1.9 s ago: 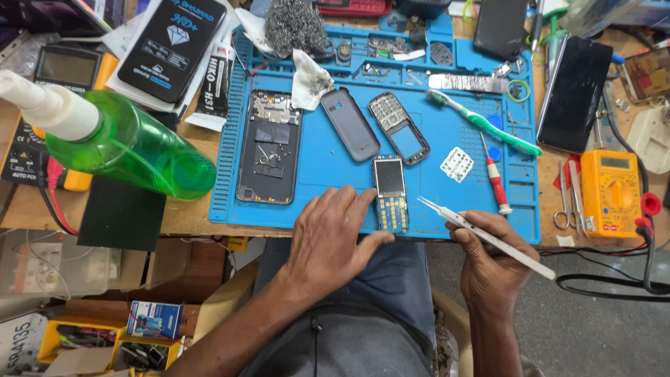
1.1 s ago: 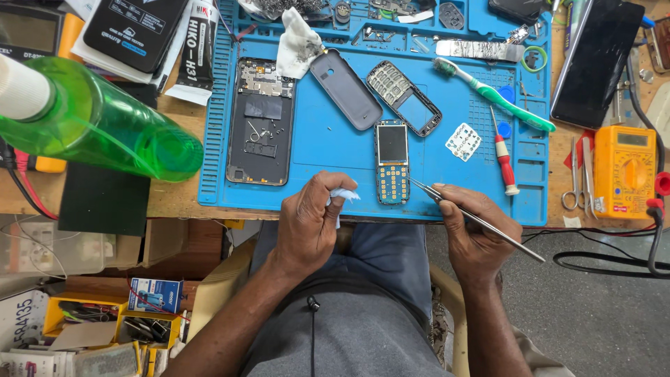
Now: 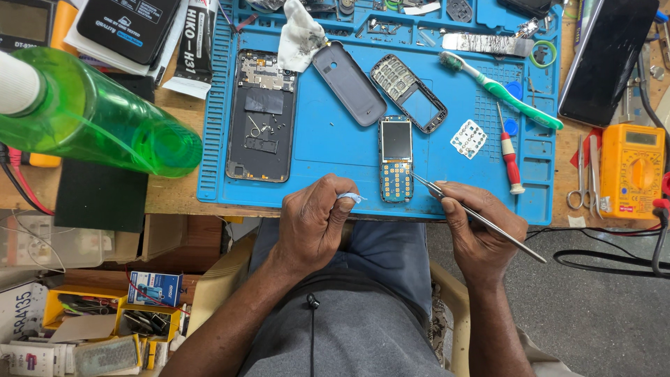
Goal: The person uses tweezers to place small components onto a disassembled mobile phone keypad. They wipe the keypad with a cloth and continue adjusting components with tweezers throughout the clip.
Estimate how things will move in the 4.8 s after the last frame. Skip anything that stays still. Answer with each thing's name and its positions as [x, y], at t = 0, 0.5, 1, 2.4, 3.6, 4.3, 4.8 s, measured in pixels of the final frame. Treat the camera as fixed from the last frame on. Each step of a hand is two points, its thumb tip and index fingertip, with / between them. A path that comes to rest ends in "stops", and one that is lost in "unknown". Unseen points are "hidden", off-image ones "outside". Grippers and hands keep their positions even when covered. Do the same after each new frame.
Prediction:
long metal tweezers: [478, 217] [476, 220] [473, 220] [471, 223] [463, 225] [460, 224] [458, 224]
left hand: [355, 197]/[351, 198] [355, 197]/[352, 197] [356, 197]/[353, 195] [373, 208]/[389, 182] stops
right hand: [443, 198]/[447, 190] [443, 199]/[444, 190] [441, 200]/[443, 190] [440, 201]/[441, 191] [435, 207]/[436, 193] [434, 208]/[434, 193] [431, 211]/[433, 193]

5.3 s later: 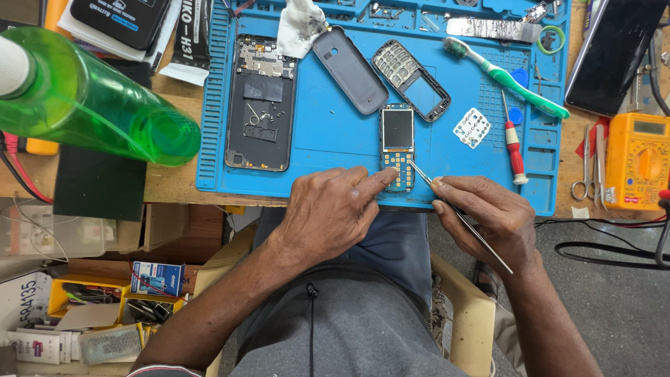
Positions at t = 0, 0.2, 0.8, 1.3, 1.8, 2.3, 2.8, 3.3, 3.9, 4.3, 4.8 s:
long metal tweezers: [462, 217] [460, 217] [460, 216] [462, 221] [488, 247] [573, 237] [501, 175] [584, 194] [565, 171] stops
small light blue cloth: hidden hidden hidden hidden [322, 180] [342, 217] [328, 222] [318, 226] [392, 268] [466, 196] [405, 150]
left hand: [373, 198]/[390, 173] [372, 198]/[389, 173] [373, 197]/[391, 172] [373, 202]/[393, 175] [318, 176]/[333, 162] [324, 228]/[347, 207] [311, 213]/[319, 196] [299, 222]/[303, 213] [379, 250]/[380, 240] [380, 221]/[381, 195] [380, 195]/[384, 173]
right hand: [436, 202]/[436, 187] [435, 203]/[435, 188] [435, 203]/[436, 186] [439, 208]/[440, 189] [462, 239]/[470, 209] [553, 206]/[578, 185] [501, 174]/[490, 155] [580, 218]/[569, 230] [405, 296]/[422, 249] [473, 207]/[464, 192] [415, 164]/[404, 145]

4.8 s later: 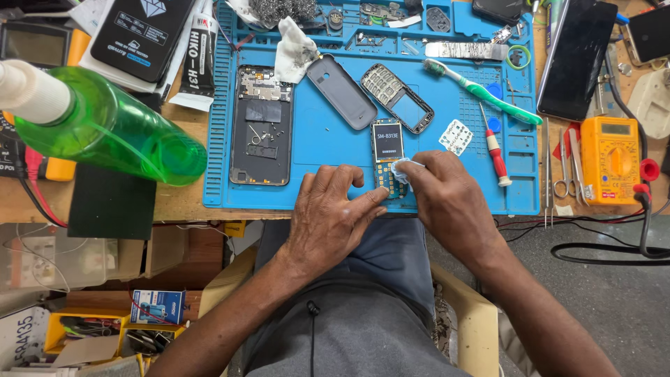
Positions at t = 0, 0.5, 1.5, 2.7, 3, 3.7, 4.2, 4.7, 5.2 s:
small light blue cloth: [403, 171] [431, 166] [497, 153] [497, 153] [497, 153] [497, 153] [497, 153] [497, 153] [508, 143]
roll of clear tape: hidden hidden hidden hidden hidden [425, 187] [353, 57] [331, 11] outside
left hand: [383, 214]/[385, 193] [388, 198]/[379, 163] [309, 50]/[290, 31] unknown
right hand: [414, 183]/[401, 166] [432, 198]/[425, 191] outside unknown

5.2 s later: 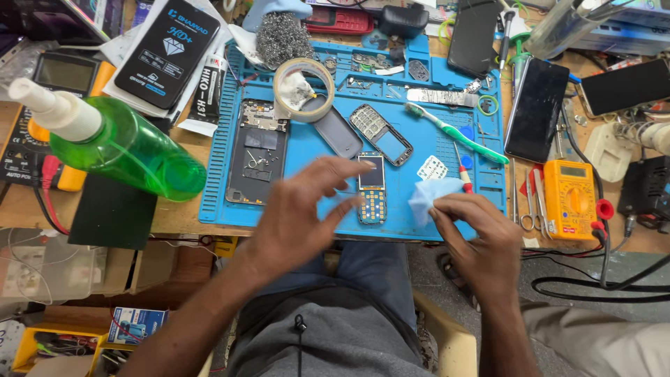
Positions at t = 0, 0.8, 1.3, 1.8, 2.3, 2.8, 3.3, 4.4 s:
small light blue cloth: [431, 199] [343, 51] [333, 44] stops
red and white screwdriver: [465, 176] [478, 198] [433, 254] [526, 252] [458, 190] stops
left hand: [364, 202]/[373, 164] [323, 45]/[353, 11] [384, 244]/[398, 222] [370, 250]/[371, 244] [355, 221]/[354, 205] [336, 371]/[350, 363] [285, 352]/[302, 346] [374, 267]/[378, 247]
right hand: [431, 214]/[435, 203] [464, 201]/[469, 185] [422, 268]/[427, 249] [528, 253]/[530, 243] [491, 195]/[511, 175] [544, 269]/[563, 252] [467, 294]/[472, 276] [528, 290]/[458, 216]

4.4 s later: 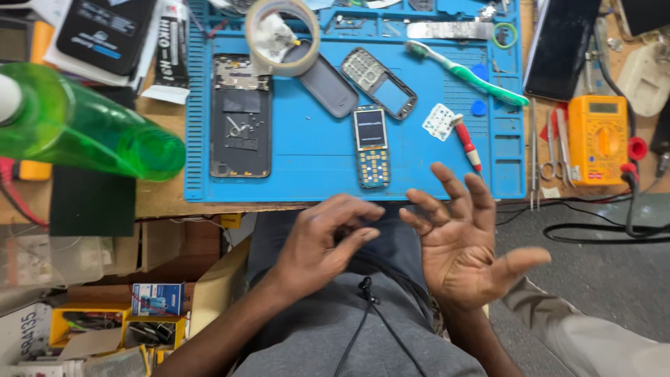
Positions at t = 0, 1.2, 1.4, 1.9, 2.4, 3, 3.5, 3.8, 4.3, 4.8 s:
small light blue cloth: outside outside outside outside [404, 235] [338, 253] [407, 206] hidden hidden hidden
left hand: [373, 237]/[377, 215] [302, 98]/[300, 63] [292, 39]/[290, 33] outside [393, 219]/[398, 204] [338, 241]/[341, 240] [298, 230]/[298, 238] [345, 176]/[371, 184] [321, 271]/[330, 270] [306, 259]/[316, 254]
right hand: [550, 257]/[469, 173] [521, 293]/[462, 181] [517, 276]/[470, 174] [552, 262]/[508, 160] [561, 331]/[498, 158] [347, 256]/[338, 242] [419, 195]/[424, 187] [407, 188]/[409, 182] [370, 262]/[371, 251] [464, 164]/[476, 133]

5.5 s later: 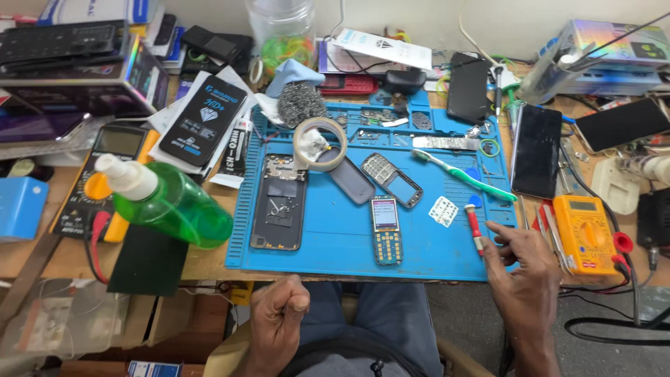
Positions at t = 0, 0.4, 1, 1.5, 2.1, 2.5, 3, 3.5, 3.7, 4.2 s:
light blue cloth with zigzag edges: [294, 76] [294, 76] [269, 66] [323, 182] [337, 212] [324, 240] [315, 292] [320, 280] [314, 261] [314, 260]
red and white screwdriver: [474, 227] [471, 225] [465, 222] [458, 218] [458, 218] [458, 218] [458, 218] [458, 218] [458, 218] hidden
left hand: [308, 291]/[301, 308] [326, 280]/[315, 283] [334, 274]/[320, 274] [296, 204]/[308, 212] [297, 228]/[312, 228] [299, 253]/[324, 247] [293, 274]/[317, 278] [294, 271]/[310, 252] [276, 258]/[299, 242] [276, 255]/[304, 236]
right hand: [483, 243]/[492, 220] [440, 204]/[443, 187] [274, 54]/[282, 52] [351, 241]/[346, 223] [372, 226]/[373, 221] [340, 259]/[337, 245] [449, 228]/[454, 214] [462, 227]/[469, 204] [452, 221]/[453, 204] [454, 214]/[436, 193]

